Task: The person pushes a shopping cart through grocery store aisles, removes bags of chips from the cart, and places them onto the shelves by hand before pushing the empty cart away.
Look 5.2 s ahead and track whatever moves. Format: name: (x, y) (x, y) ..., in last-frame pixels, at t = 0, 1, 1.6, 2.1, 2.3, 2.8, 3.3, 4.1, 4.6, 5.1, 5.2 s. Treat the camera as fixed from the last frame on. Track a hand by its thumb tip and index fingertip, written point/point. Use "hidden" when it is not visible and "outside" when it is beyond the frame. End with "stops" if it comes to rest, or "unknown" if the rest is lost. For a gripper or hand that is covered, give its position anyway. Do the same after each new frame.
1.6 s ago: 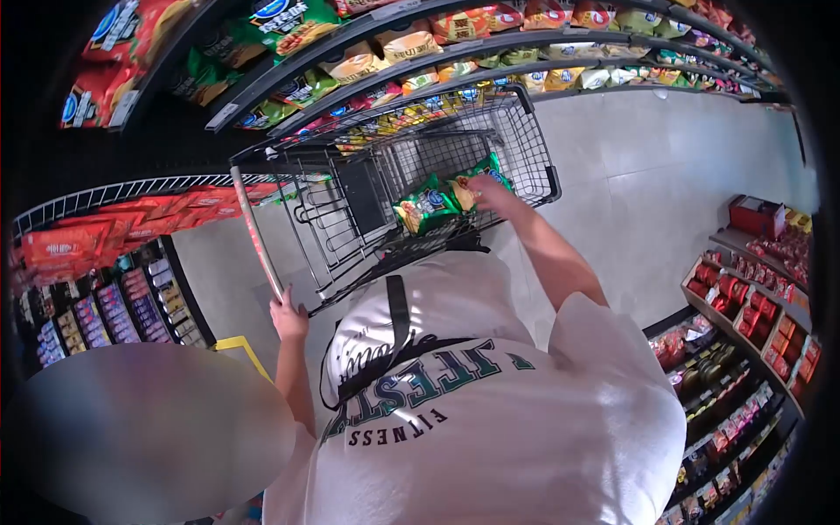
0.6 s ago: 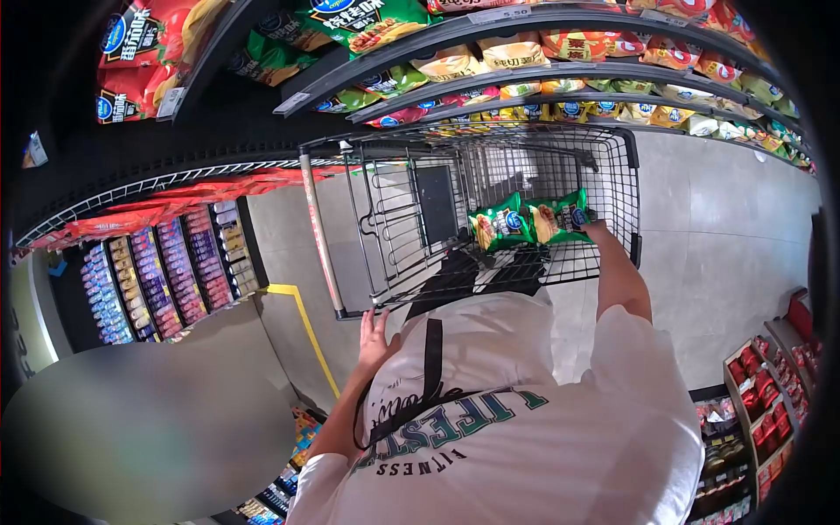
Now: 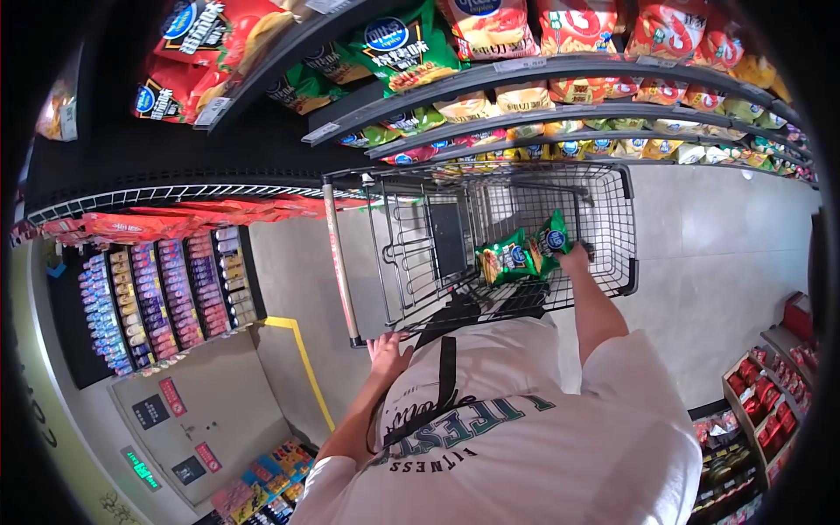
green bag of chips: (551, 240) (308, 334) (279, 338) (286, 343) (292, 343) (333, 317) (376, 329) (404, 304) (380, 282) (369, 255) (368, 250)
left hand: (409, 349)/(403, 333) (343, 334)/(302, 280) (314, 343)/(301, 300) (316, 350)/(305, 310) (317, 352)/(307, 318) (339, 336)/(328, 310) (373, 344)/(363, 311) (396, 325)/(386, 287) (379, 303)/(361, 269) (373, 282)/(357, 252) (369, 277)/(353, 246)
right hand: (554, 256)/(570, 245) (320, 340)/(324, 298) (278, 344)/(274, 307) (279, 350)/(278, 318) (288, 345)/(288, 316) (345, 301)/(350, 284) (492, 308)/(505, 305) (500, 312)/(511, 303) (501, 308)/(512, 302) (505, 298)/(513, 293) (506, 299)/(515, 295)

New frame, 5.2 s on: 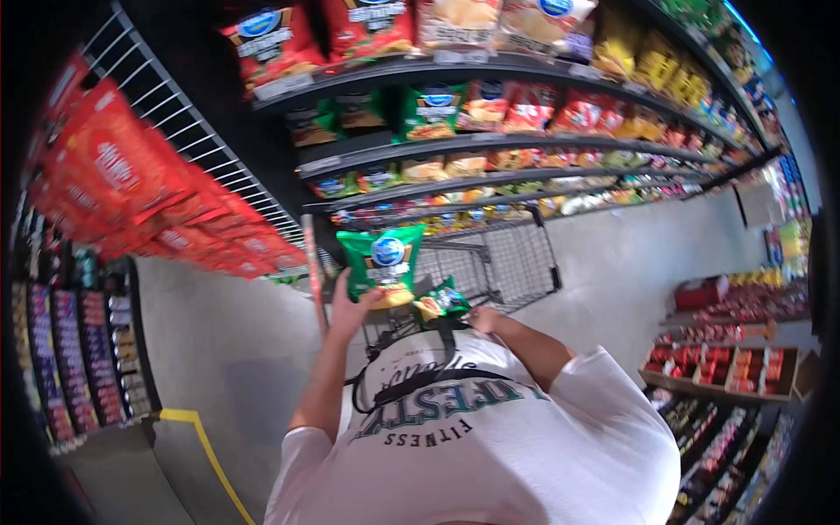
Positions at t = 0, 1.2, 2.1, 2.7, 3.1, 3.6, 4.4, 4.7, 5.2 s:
wire shopping cart: (446, 269) (446, 269) (446, 269) (450, 252) (447, 254) (437, 255) stops
green bag of chips: (382, 264) (362, 122) (369, 118) stops
green bag of chips: (441, 302) (441, 302) (441, 302) (438, 303) (434, 307) (430, 307) (450, 243) (405, 194) (308, 167)
left hand: (379, 293)/(352, 270) (349, 134)/(332, 126) (326, 228)/(331, 230) (349, 305)/(348, 299) (346, 307)/(346, 305) (350, 304)/(348, 300) (349, 299)/(339, 289) (359, 286)/(328, 268) (337, 176)/(312, 171)
right hand: (467, 322)/(471, 320) (478, 297)/(480, 298) (478, 284)/(482, 284) (466, 290)/(471, 281) (457, 296)/(469, 284) (438, 305)/(439, 295) (467, 241)/(463, 229) (427, 194)/(419, 181) (332, 182)/(325, 175)

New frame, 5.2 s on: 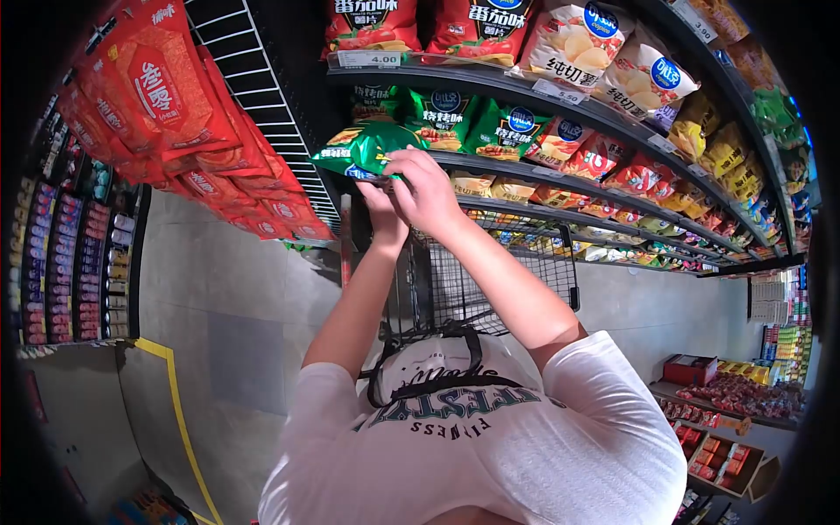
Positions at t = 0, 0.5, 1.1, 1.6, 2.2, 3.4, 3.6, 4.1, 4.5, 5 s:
green bag of chips: (367, 151) (361, 122) (369, 116) stops
left hand: (399, 173)/(372, 158) (410, 156)/(365, 131) (409, 126)/(408, 98) (389, 164)/(390, 138) (370, 249)/(371, 234) (418, 151)/(407, 147) (416, 152)/(403, 147) (417, 150)/(411, 153) (362, 153)/(368, 153) (351, 317)/(343, 308)
right hand: (397, 181)/(392, 172) (393, 122)/(396, 103) (422, 128)/(440, 101) (440, 173)/(443, 148) (478, 323)/(482, 318) (491, 324)/(492, 326) stops

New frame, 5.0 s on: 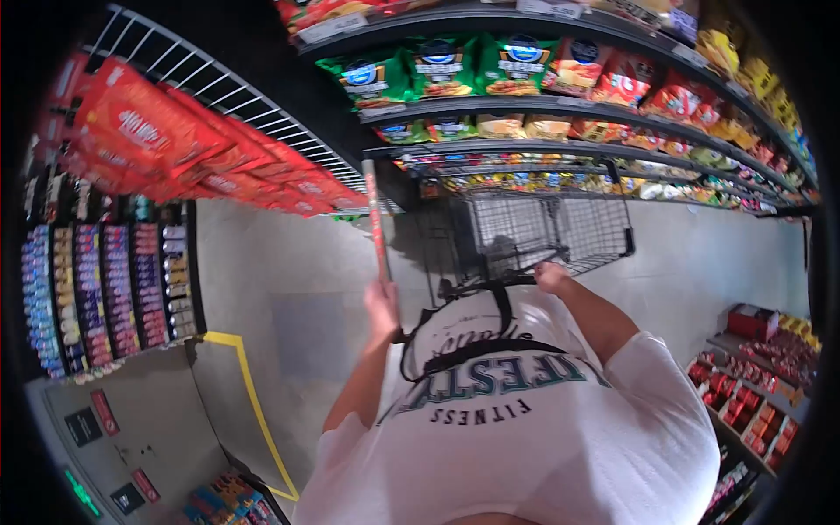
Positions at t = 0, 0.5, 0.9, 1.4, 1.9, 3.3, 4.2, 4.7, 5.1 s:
wire shopping cart: (512, 236) (499, 243) (496, 256) (497, 256) (504, 272) (613, 337) (703, 380) (714, 365) (722, 364)
left hand: (388, 281)/(379, 273) (396, 284)/(389, 275) (392, 286)/(383, 277) (393, 287)/(386, 279) (392, 288)/(386, 279) (482, 308)/(466, 287) (580, 376)/(584, 360) (478, 377)/(476, 368) (483, 382)/(481, 372)
right hand: (538, 275)/(540, 275) (533, 279)/(536, 279) (525, 282)/(529, 282) (525, 289)/(530, 289) (518, 302)/(524, 296) (556, 378)/(552, 365) (683, 361)/(686, 354) (677, 358)/(687, 353) (695, 361)/(701, 359)

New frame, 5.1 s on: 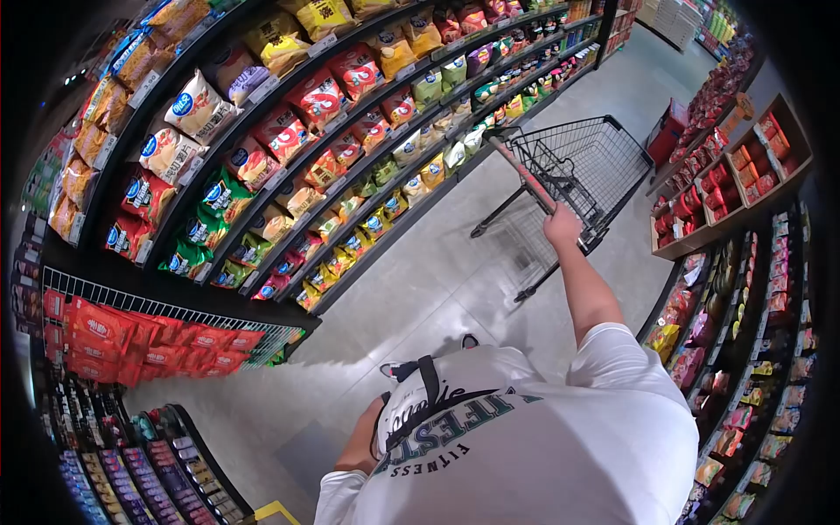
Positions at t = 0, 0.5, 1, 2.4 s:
wire shopping cart: (571, 184) (566, 190) (551, 215) (503, 327)
left hand: (394, 404)/(392, 398) (391, 411)/(388, 401) (383, 396)/(384, 390) (398, 363)/(399, 352)
right hand: (549, 216)/(557, 209) (541, 220)/(551, 219) (531, 260)/(545, 259) (447, 425)/(457, 424)

